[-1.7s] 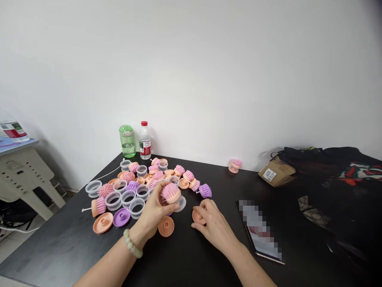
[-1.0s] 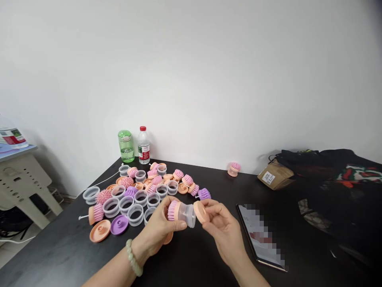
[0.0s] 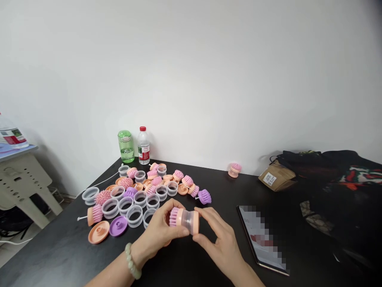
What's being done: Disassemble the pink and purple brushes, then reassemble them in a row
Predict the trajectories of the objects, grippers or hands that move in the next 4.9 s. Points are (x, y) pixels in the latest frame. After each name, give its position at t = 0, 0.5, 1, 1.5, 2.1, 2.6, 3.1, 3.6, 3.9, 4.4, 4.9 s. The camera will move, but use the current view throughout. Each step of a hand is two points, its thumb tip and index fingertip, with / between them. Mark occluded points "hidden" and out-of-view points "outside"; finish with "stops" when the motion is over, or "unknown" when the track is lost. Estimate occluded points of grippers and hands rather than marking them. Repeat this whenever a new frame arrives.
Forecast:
pink brush head with clear body: (180, 218) (179, 216) (180, 217) (182, 217) (192, 224) (226, 187) (238, 177) (246, 170) stops
peach round cap: (196, 223) (193, 218) (195, 220) (194, 221) (210, 206) (221, 196) (235, 184) (244, 176) stops
purple round cap: hidden hidden hidden hidden hidden (165, 213) (165, 213) (165, 213) (165, 213) (163, 215) (178, 224)
left hand: (193, 232)/(184, 214) (191, 230)/(181, 207) (188, 229)/(180, 204) (183, 223)/(180, 199) (179, 227)/(193, 207) (181, 232)/(196, 213) (177, 231)/(194, 215) unknown
right hand: (194, 233)/(193, 211) (192, 227)/(191, 204) (191, 227)/(189, 207) (186, 230)/(186, 211) (181, 241)/(183, 207) (221, 189)/(225, 176) unknown

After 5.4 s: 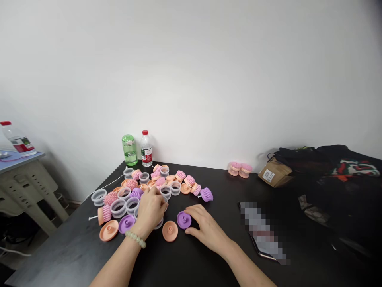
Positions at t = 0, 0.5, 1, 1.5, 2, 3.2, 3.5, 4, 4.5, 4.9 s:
pink bristle brush head: (196, 189) (196, 189) (193, 189) (197, 207) (192, 213) (197, 215) (199, 214) (197, 214) (165, 186) (167, 196)
clear plastic brush body: hidden (174, 199) (170, 198) (177, 207) (178, 212) (184, 214) (185, 214) (184, 214) (158, 196) (179, 197)
left hand: (165, 201)/(164, 207) (168, 192)/(170, 200) (169, 189)/(169, 200) (188, 214)/(180, 201) (195, 228)/(184, 205) (191, 225)/(186, 209) (194, 226)/(189, 208) (192, 223)/(191, 210) (171, 195)/(165, 181) (180, 204)/(171, 187)
right hand: (187, 226)/(182, 213) (198, 195)/(197, 183) (194, 194)/(191, 186) (196, 213)/(194, 199) (193, 222)/(189, 200) (194, 226)/(194, 209) (193, 222)/(195, 214) (191, 221)/(193, 213) (169, 248)/(169, 216) (182, 242)/(173, 225)

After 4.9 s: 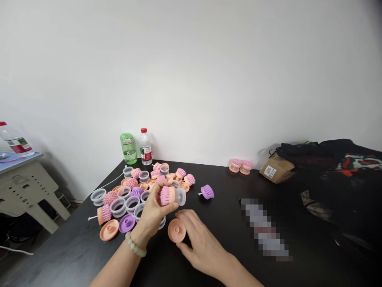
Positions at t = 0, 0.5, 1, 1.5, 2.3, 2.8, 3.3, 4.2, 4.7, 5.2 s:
pink bristle brush head: (167, 195) (177, 205) (176, 204) (176, 211) (180, 211) (177, 208) (177, 206) (182, 209) (185, 213) (193, 210)
clear plastic brush body: (180, 196) (188, 208) (187, 207) (185, 211) (191, 212) (189, 207) (188, 206) (192, 207) hidden hidden
peach round cap: (177, 230) (195, 211) (194, 210) (194, 211) (198, 212) (196, 207) (195, 206) (196, 207) (195, 212) (192, 212)
left hand: (180, 203)/(171, 186) (190, 220)/(181, 199) (188, 215)/(182, 201) (183, 200)/(184, 210) (194, 225)/(187, 205) (194, 221)/(184, 200) (192, 218)/(183, 199) (190, 217)/(186, 203) (192, 222)/(185, 196) (193, 220)/(188, 197)
right hand: (183, 241)/(174, 224) (196, 220)/(192, 201) (193, 217)/(192, 196) (198, 216)/(189, 203) (199, 212)/(192, 203) (199, 209)/(195, 194) (196, 211)/(196, 191) (193, 216)/(190, 196) (195, 221)/(186, 201) (186, 219)/(189, 202)

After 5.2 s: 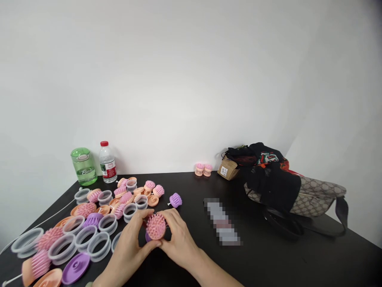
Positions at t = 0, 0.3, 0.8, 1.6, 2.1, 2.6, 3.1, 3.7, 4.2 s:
pink bristle brush head: (156, 226) (157, 225) (163, 220) (161, 217) (186, 175) (191, 166) (187, 171) stops
clear plastic brush body: hidden hidden (154, 229) (151, 226) (185, 180) (190, 171) (188, 175) stops
peach round cap: (156, 229) (154, 230) (150, 232) (146, 229) (185, 183) (189, 174) (188, 177) stops
pink bristle brush head: (158, 191) (158, 191) (158, 191) (158, 191) (158, 191) (158, 191) (158, 192) (156, 201) (157, 225)
left hand: (159, 237)/(153, 213) (159, 239)/(152, 212) (158, 243)/(155, 219) (157, 233)/(152, 220) (153, 232)/(151, 212) unknown
right hand: (153, 238)/(155, 218) (151, 236)/(155, 218) (154, 238)/(160, 214) (160, 230)/(162, 209) (185, 177)/(187, 172) (191, 171)/(193, 166) (158, 197)/(157, 185) (158, 204)/(156, 195) (158, 230)/(156, 217)

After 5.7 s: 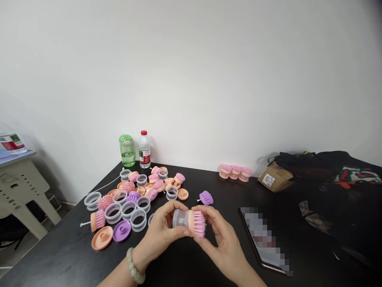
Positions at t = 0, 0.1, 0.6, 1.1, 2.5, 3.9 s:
pink bristle brush head: (197, 224) (197, 225) (192, 234) (199, 222) (192, 223) (176, 214)
clear plastic brush body: (181, 220) (181, 220) (178, 229) (184, 222) hidden (188, 215)
peach round cap: (183, 194) (183, 194) (183, 194) (183, 194) (183, 194) (198, 216)
left hand: (194, 231)/(187, 213) (193, 230)/(186, 214) (182, 208)/(185, 222) (195, 243)/(190, 211) (192, 229)/(194, 212) (189, 220)/(182, 207)
right hand: (196, 232)/(195, 211) (195, 233)/(193, 214) (203, 235)/(186, 231) (195, 225)/(194, 214) (192, 226)/(192, 212) (202, 226)/(195, 202)

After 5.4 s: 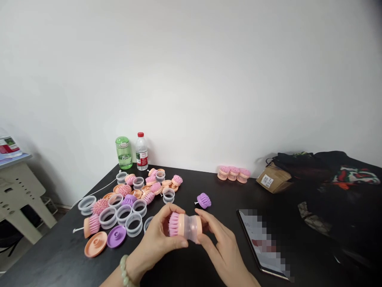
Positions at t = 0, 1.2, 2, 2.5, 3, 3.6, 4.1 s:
pink bristle brush head: (176, 225) (174, 223) (184, 231) (218, 174) (214, 170) (211, 171) (211, 171)
clear plastic brush body: (190, 227) (187, 223) (210, 189) (217, 179) (212, 174) stops
peach round cap: (199, 230) (195, 223) (197, 229) (215, 182) (211, 177) stops
pink bristle brush head: (177, 181) (177, 181) (177, 181) (177, 181) (177, 181) (175, 182) (169, 191)
left hand: (191, 244)/(184, 218) (189, 237)/(183, 213) (191, 237)/(184, 211) (179, 222)/(175, 201) unknown
right hand: (197, 232)/(195, 212) (194, 229)/(192, 206) (196, 236)/(181, 218) (214, 176)/(216, 174) (213, 175)/(217, 175) (174, 185)/(173, 177) (172, 194)/(166, 185)

